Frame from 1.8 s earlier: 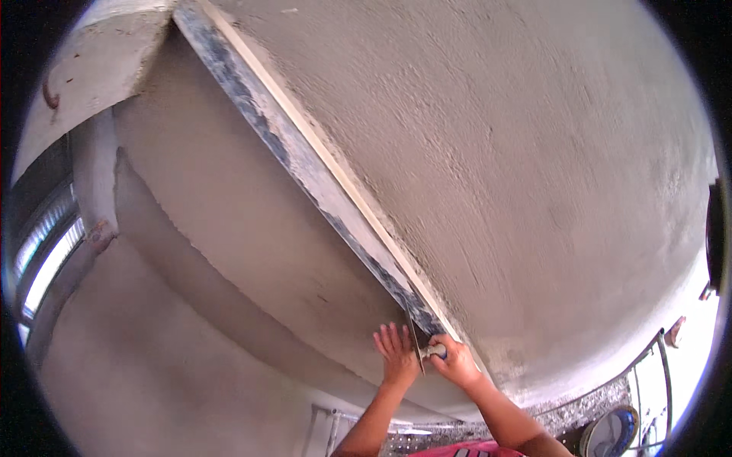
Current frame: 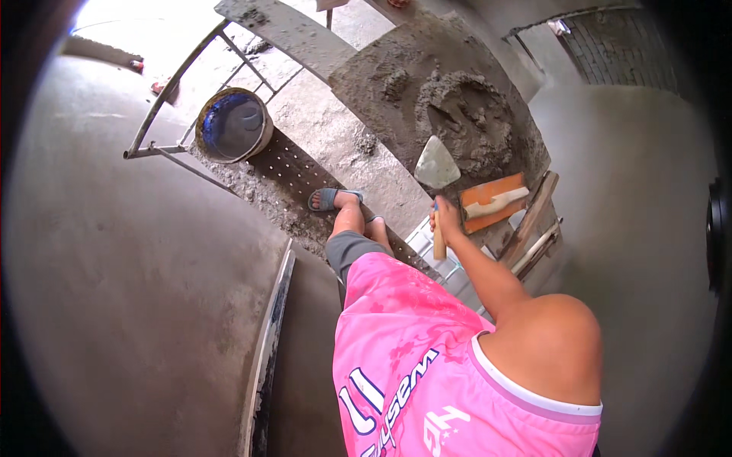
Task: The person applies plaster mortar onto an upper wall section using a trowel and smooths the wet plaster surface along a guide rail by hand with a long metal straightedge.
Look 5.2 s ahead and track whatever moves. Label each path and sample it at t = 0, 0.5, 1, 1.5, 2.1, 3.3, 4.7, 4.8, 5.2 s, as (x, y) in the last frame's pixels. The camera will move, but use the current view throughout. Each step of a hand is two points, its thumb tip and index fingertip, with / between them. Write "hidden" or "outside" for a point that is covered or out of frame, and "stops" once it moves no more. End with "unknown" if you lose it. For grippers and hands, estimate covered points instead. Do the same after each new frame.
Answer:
pointed steel trowel with wooden handle and blue collar: (437, 183) (424, 186) (431, 173) (423, 187) (422, 162) (251, 356) (256, 417) (253, 413) (256, 436)
right hand: (437, 194)/(432, 203) (424, 195)/(417, 203) (432, 182)/(421, 189) (426, 199)/(414, 210) (422, 170)/(407, 176) (250, 344)/(263, 343) (234, 392)/(223, 386) (230, 389)/(221, 386) (245, 411)/(234, 409)

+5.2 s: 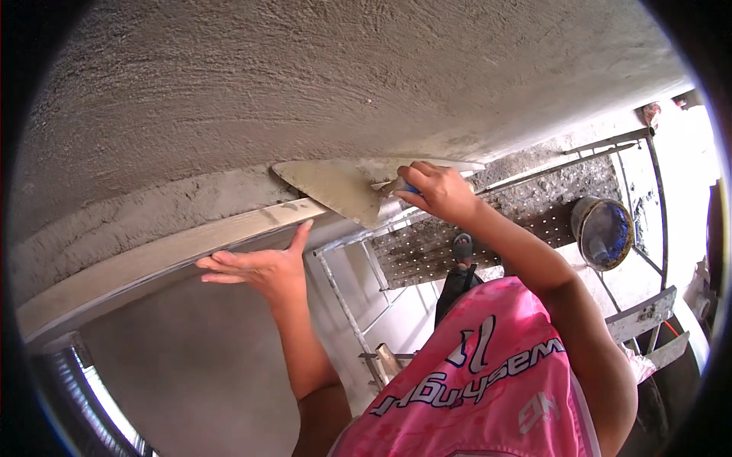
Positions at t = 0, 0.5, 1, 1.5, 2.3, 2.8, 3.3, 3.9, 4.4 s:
pointed steel trowel with wooden handle and blue collar: (357, 190) (382, 223) (394, 214) (420, 229) (538, 284) (492, 351) (508, 353) (504, 358) (532, 381)
right hand: (402, 198)/(406, 178) (432, 223)/(434, 200) (434, 214)/(436, 197) (443, 235)/(441, 257) (531, 303)/(514, 302) (487, 352)/(487, 340) (504, 348)/(507, 340) (501, 354)/(504, 345) (530, 371)/(532, 364)

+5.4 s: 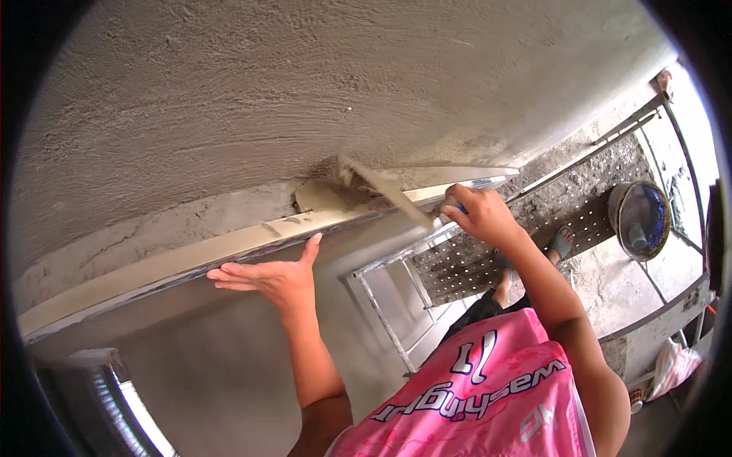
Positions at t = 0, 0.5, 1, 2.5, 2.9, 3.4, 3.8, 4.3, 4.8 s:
pointed steel trowel with wooden handle and blue collar: (409, 206) (388, 206) (405, 228) (436, 201) (458, 219) (437, 229) (411, 245) (404, 229) (386, 241)
right hand: (445, 212)/(453, 199) (426, 211)/(430, 195) (443, 220)/(441, 208) (463, 212)/(471, 205) (481, 229)/(484, 226) (454, 228)/(462, 243) (436, 249)/(444, 254) (437, 231)/(439, 227) (432, 240)/(438, 230)

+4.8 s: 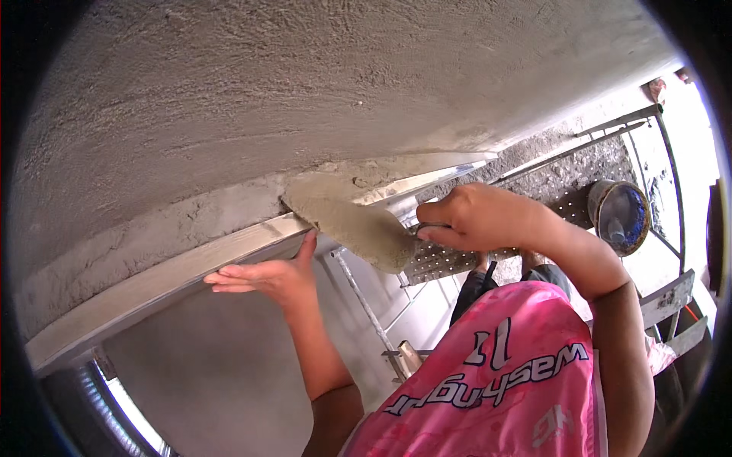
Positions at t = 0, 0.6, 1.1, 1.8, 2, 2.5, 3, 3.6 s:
pointed steel trowel with wooden handle and blue collar: (383, 235) (398, 199) (425, 193) (403, 185) (415, 185) (416, 189) (423, 206) (419, 193)
right hand: (430, 236)/(435, 226) (426, 206)/(436, 197) (452, 205)/(460, 199) (426, 191)/(432, 182) (437, 188)/(444, 181) (441, 187)/(451, 188) (450, 203)/(458, 203) (440, 200)/(453, 198)

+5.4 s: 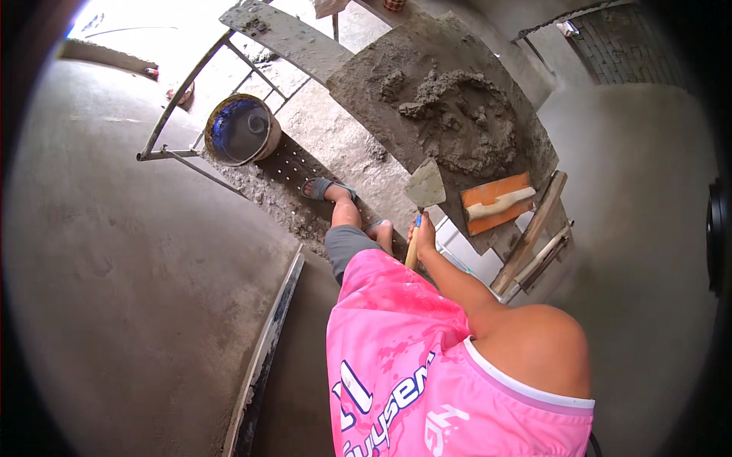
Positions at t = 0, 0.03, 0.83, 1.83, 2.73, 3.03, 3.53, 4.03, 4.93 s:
pointed steel trowel with wooden handle and blue collar: (423, 200) (423, 199) (430, 159) (197, 376) (241, 433) (231, 415) (236, 443) (235, 438) (241, 405)
right hand: (427, 209)/(415, 219) (426, 209)/(414, 218) (433, 165)/(419, 175) (197, 367)/(215, 368) (226, 404)/(212, 407) (220, 397)/(212, 394) (223, 425)/(217, 419) (219, 418)/(216, 411) (234, 387)/(226, 376)

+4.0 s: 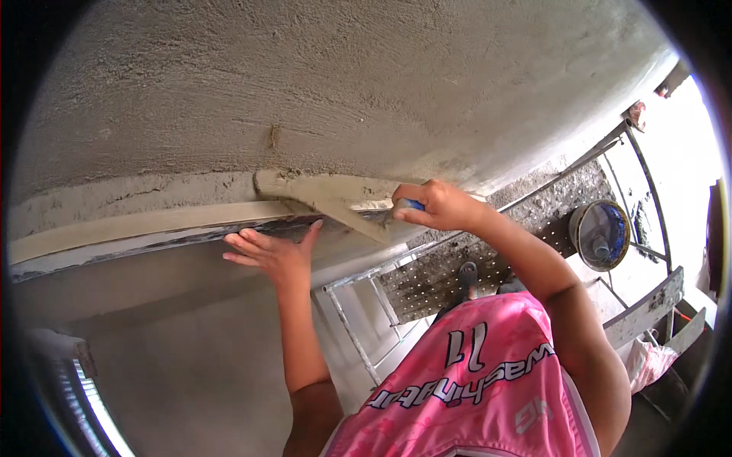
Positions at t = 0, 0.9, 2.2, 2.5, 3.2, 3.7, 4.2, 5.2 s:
pointed steel trowel with wooden handle and blue collar: (360, 221) (387, 205) (501, 372) (482, 364) (490, 361) (495, 365) (535, 371) (303, 189)
left hand: (318, 225)/(241, 234) (317, 227)/(237, 237) (318, 192)/(234, 197) (314, 184)/(232, 191) unknown
right hand: (397, 218)/(399, 200) (414, 209)/(425, 198) (495, 372)/(490, 360) (475, 364)/(474, 352) (485, 361)/(486, 350) (493, 363)/(494, 352) (530, 359)/(528, 358) (350, 192)/(366, 172)

